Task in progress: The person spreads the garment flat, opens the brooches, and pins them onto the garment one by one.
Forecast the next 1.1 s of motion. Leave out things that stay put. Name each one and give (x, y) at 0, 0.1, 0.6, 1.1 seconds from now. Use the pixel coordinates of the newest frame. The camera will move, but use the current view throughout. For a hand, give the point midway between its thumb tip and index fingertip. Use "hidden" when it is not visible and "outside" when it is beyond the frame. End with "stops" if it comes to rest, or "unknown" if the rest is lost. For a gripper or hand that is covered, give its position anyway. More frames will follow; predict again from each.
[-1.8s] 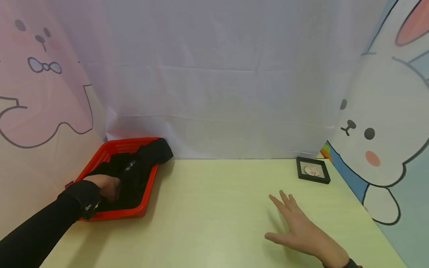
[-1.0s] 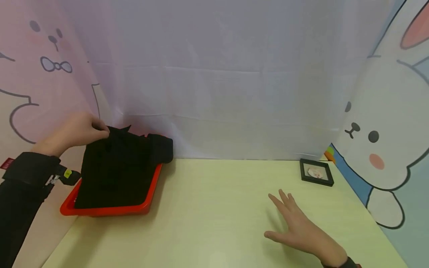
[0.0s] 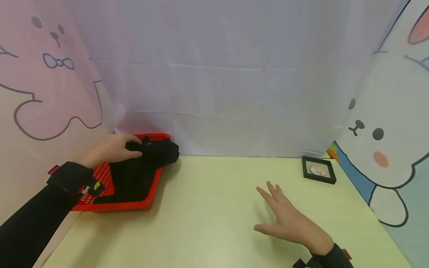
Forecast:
left hand: (140, 149) (144, 154) (149, 157) (142, 157)

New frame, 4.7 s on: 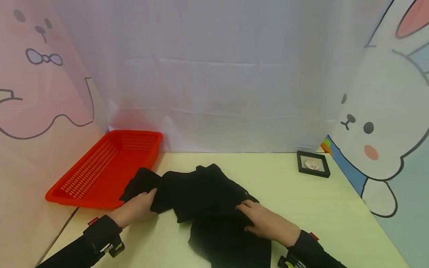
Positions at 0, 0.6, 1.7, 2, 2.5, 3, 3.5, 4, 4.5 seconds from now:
black button-up shirt: (211, 212) (212, 212) (238, 212) (240, 212) (241, 212) (241, 212) (241, 211) (242, 208) (229, 213)
left hand: (157, 204) (173, 212) (224, 207) (216, 214) (202, 194) (209, 176) (212, 180) (208, 164) (218, 181)
right hand: (239, 219) (242, 218) (260, 200) (259, 204) (265, 200) (257, 181) (259, 186) (258, 179) (238, 223)

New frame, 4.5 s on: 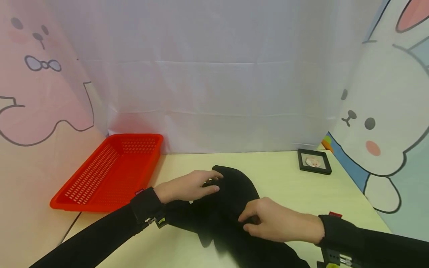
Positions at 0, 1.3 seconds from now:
left hand: (220, 184) (203, 170)
right hand: (240, 226) (234, 204)

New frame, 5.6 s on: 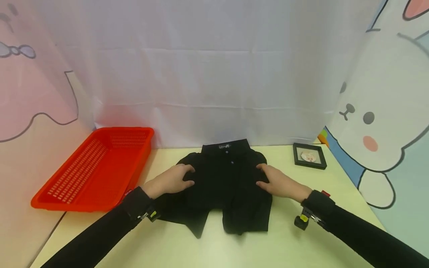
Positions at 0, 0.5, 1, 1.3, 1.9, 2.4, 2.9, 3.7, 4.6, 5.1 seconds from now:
left hand: (193, 176) (198, 214) (201, 222) (201, 221) (187, 217) (173, 208) (201, 215) (206, 212) (207, 176) (217, 186)
right hand: (257, 173) (255, 204) (247, 214) (243, 223) (270, 223) (296, 215) (261, 228) (256, 233) (262, 190) (244, 224)

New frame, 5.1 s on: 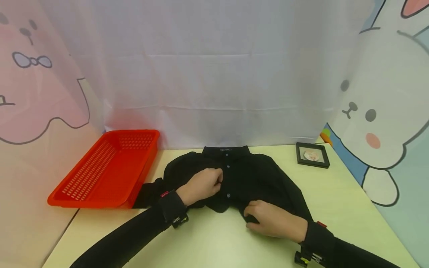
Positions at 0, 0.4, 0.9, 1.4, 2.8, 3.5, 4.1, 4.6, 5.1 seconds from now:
black button-up shirt: (230, 187) (229, 186) (229, 186) (230, 189) (227, 199) (228, 196) (229, 198) (227, 202) (229, 206)
left hand: (220, 184) (219, 211) (216, 209) (207, 217) (233, 198) (212, 218) (214, 232) (220, 265) outside
right hand: (246, 221) (251, 225) (256, 225) (260, 214) (247, 184) (266, 176) (262, 204) (271, 187) outside

